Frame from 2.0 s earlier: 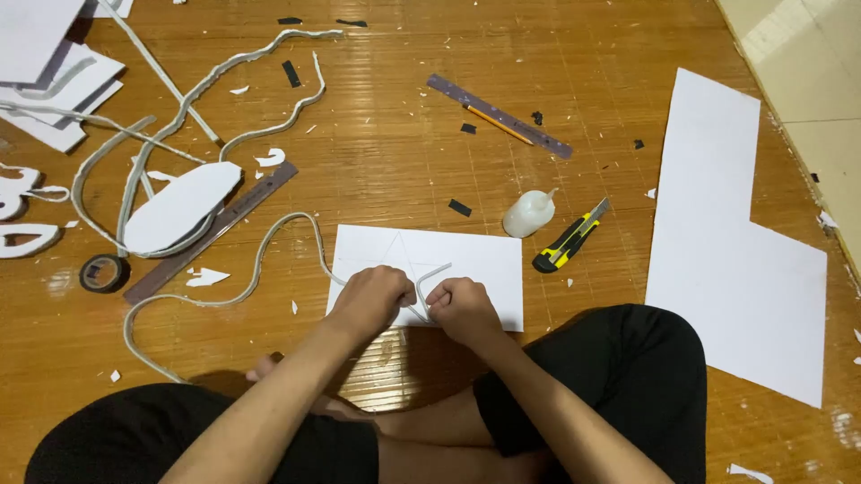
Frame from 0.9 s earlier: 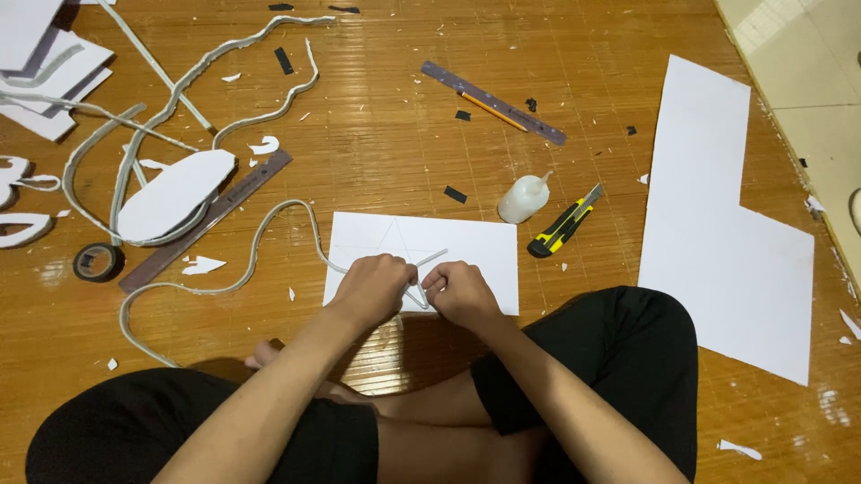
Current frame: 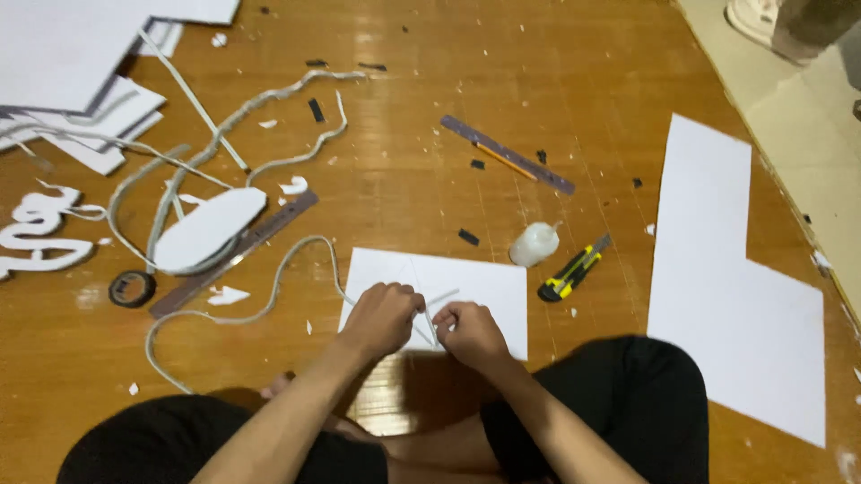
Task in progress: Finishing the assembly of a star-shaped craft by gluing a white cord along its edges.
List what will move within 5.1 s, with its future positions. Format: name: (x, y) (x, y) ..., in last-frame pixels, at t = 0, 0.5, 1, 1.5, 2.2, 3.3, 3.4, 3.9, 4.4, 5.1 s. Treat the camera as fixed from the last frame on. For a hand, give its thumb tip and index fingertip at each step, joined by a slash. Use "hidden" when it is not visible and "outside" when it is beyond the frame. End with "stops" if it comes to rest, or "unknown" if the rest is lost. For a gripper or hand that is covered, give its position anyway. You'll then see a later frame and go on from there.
left hand: (408, 307)/(415, 313) (425, 345)/(435, 319) (416, 351)/(441, 326) (418, 348)/(439, 309) (419, 331)/(433, 311) (427, 340)/(434, 307) (427, 336)/(434, 307) (426, 340)/(435, 301) (426, 348)/(436, 306) (402, 319)/(402, 328)
right hand: (444, 327)/(441, 326) (458, 307)/(445, 301) (454, 309)/(444, 299) (450, 306)/(442, 298) (449, 306)/(441, 298) (447, 312)/(437, 299) (447, 314)/(436, 299) (450, 315)/(436, 298) (458, 328)/(448, 301) (437, 335)/(433, 335)

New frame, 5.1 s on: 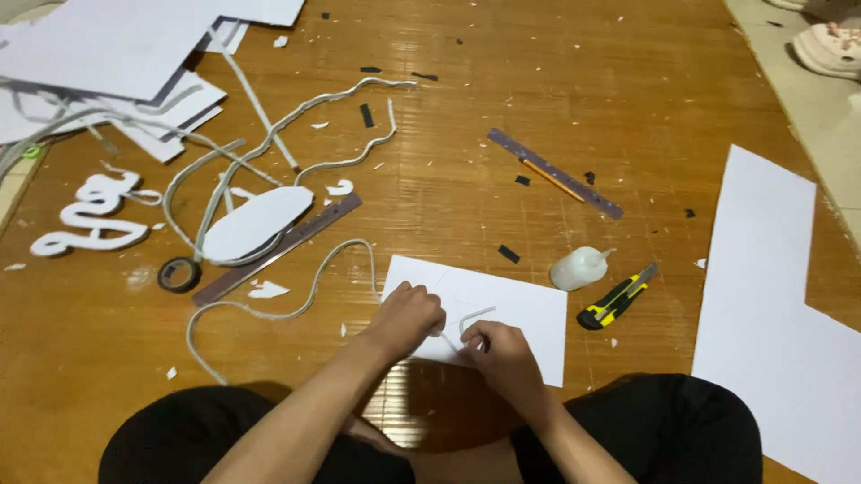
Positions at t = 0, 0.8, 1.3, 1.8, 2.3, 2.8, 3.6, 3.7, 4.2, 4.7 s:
white rectangular board with star outline: (471, 317) (451, 316) (448, 294) stops
long white cord: (357, 242) (350, 250) (336, 255) (338, 255) (335, 255) (337, 251) (340, 260) stops
left hand: (434, 326)/(433, 335) (405, 330)/(413, 341) (414, 317)/(417, 323) (419, 319)/(418, 320) (412, 323)/(415, 319) (426, 321)/(427, 320) (446, 335)/(452, 316) (440, 335)/(449, 308) (423, 305)/(419, 279) (440, 319)/(440, 267)
right hand: (470, 347)/(465, 346) (460, 357)/(466, 354) (460, 341)/(455, 324) (461, 338)/(457, 322) (460, 337)/(458, 338) (460, 336)/(458, 334) (468, 337)/(466, 332) (495, 331)/(497, 314) (538, 280)/(601, 259) (540, 276)/(573, 260)

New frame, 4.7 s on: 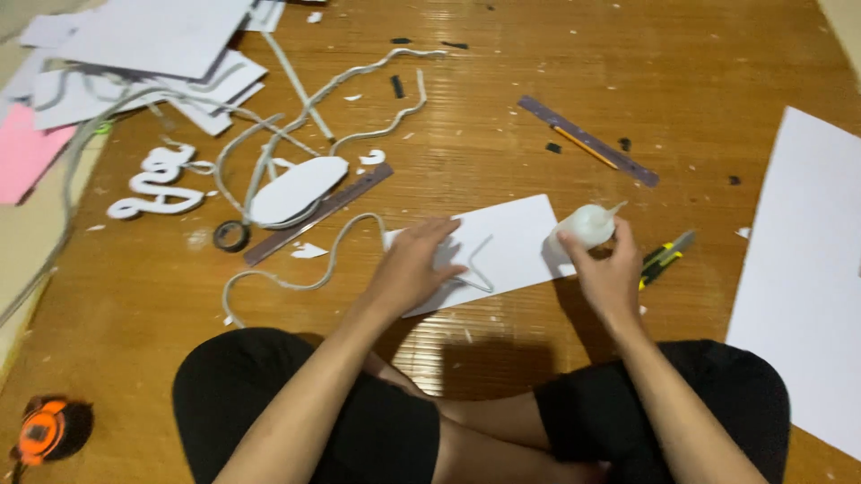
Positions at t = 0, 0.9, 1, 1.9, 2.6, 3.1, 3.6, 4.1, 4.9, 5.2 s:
translucent glue bottle: (587, 227) (386, 276) (387, 284) (399, 298) (399, 298) (400, 299) (401, 297) (401, 298) (392, 300) (389, 300)
left hand: (458, 274)/(459, 225) (384, 307)/(389, 254) (380, 313)/(388, 266) (386, 316)/(395, 288) (390, 317)/(396, 283) (389, 317)/(398, 286) (391, 316)/(400, 286) (391, 317)/(399, 286) (382, 318)/(390, 287) (379, 318)/(386, 289)
right hand: (560, 236)/(595, 221) (465, 299)/(466, 289) (462, 296)/(465, 293) (468, 291)/(474, 299) stops

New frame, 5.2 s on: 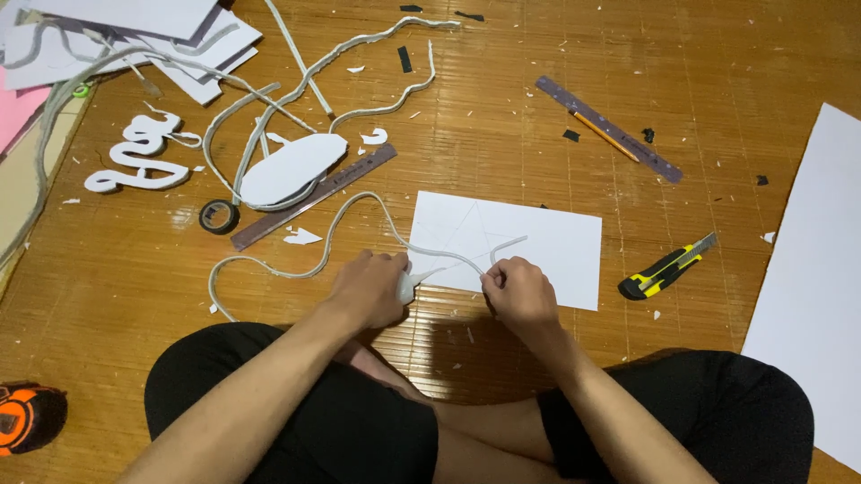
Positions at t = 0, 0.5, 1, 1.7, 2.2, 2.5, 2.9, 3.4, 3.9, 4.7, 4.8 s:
long white cord: (367, 194) (368, 195) (368, 193) (368, 195) (368, 197) (369, 195) (369, 197) (364, 191) (369, 198) (371, 205) (373, 210)
translucent glue bottle: (404, 286) (403, 288) (391, 288) (382, 291) (394, 290) (394, 289) (401, 267) (396, 157) stops
left hand: (393, 305)/(401, 275) (393, 307)/(401, 277) (378, 306)/(390, 279) (370, 309)/(383, 282) (379, 306)/(393, 283) (379, 307)/(392, 281) (393, 299)/(400, 258) (407, 184)/(388, 146) (385, 198)/(363, 186) (430, 260)/(435, 256) (428, 266)/(435, 261)
right hand: (489, 282)/(492, 290) (488, 283)/(491, 291) (488, 282)/(491, 291) (488, 284)/(491, 293) (489, 284)/(491, 293) (489, 284)/(491, 293) (488, 284)/(491, 292) (487, 276)/(493, 283) (489, 277)/(496, 283) (479, 267)/(479, 270) (478, 268)/(480, 270)

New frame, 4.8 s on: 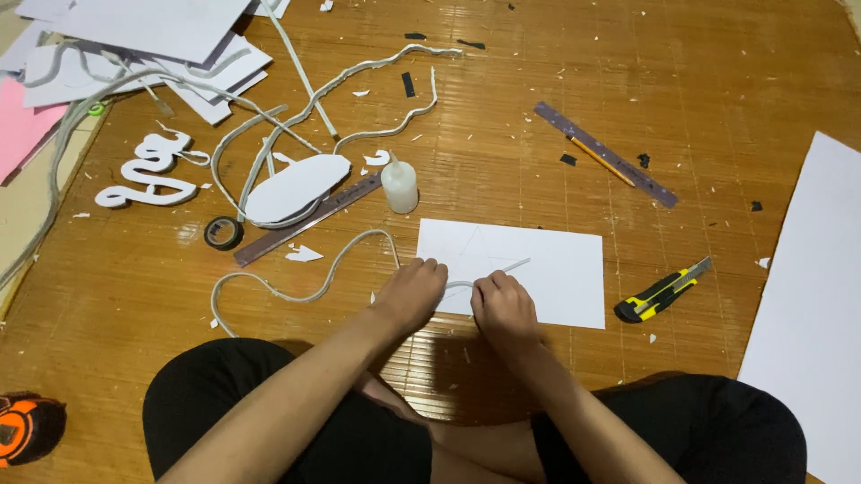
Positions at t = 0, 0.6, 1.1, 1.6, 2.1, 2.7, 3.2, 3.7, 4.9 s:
long white cord: (377, 231) (359, 265) (350, 282) (349, 283) (359, 275) (361, 269) (357, 269) (359, 271) (352, 271)
left hand: (429, 287)/(436, 281) (422, 301)/(429, 296) (424, 304)/(427, 298) (424, 302)/(426, 301) (438, 306)/(435, 305) (435, 298)/(435, 299) (435, 300)/(439, 297) (434, 300)/(440, 299) (451, 290)/(458, 290)
right hand: (478, 289)/(480, 291) (482, 284)/(474, 288) (481, 284)/(474, 290) (482, 286)/(473, 291) (473, 283)/(472, 289) (460, 311)/(453, 287) (462, 319)/(449, 292) (479, 313)/(469, 282) (501, 317)/(507, 305)

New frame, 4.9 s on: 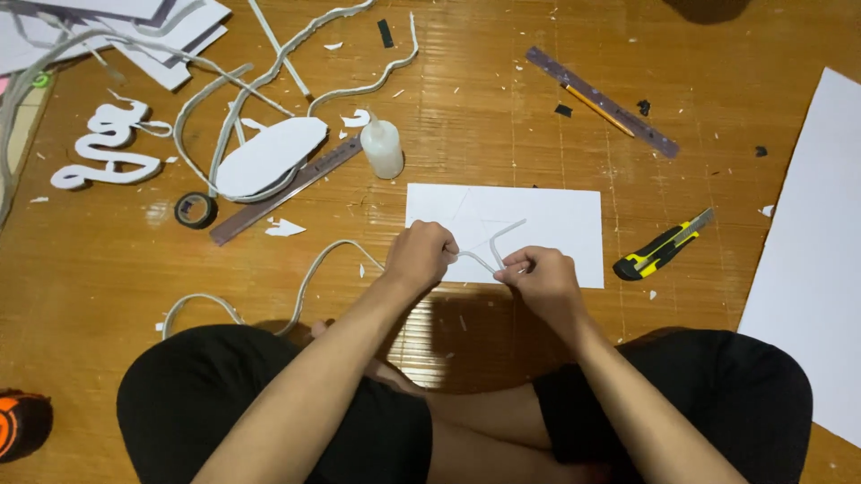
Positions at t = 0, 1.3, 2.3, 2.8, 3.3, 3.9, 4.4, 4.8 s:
left hand: (446, 257)/(453, 256) (427, 264)/(432, 272) (454, 251)/(454, 256) (439, 263)/(439, 263) (446, 271)/(447, 268) (453, 258)/(454, 262) (454, 253)/(451, 252) (449, 255)/(449, 257)
right hand: (498, 281)/(503, 269) (487, 263)/(480, 260) (500, 267)/(500, 260) (504, 267)/(503, 256) (498, 271)/(499, 268) (504, 274)/(502, 263) (503, 273)/(502, 261) (493, 266)/(496, 263)

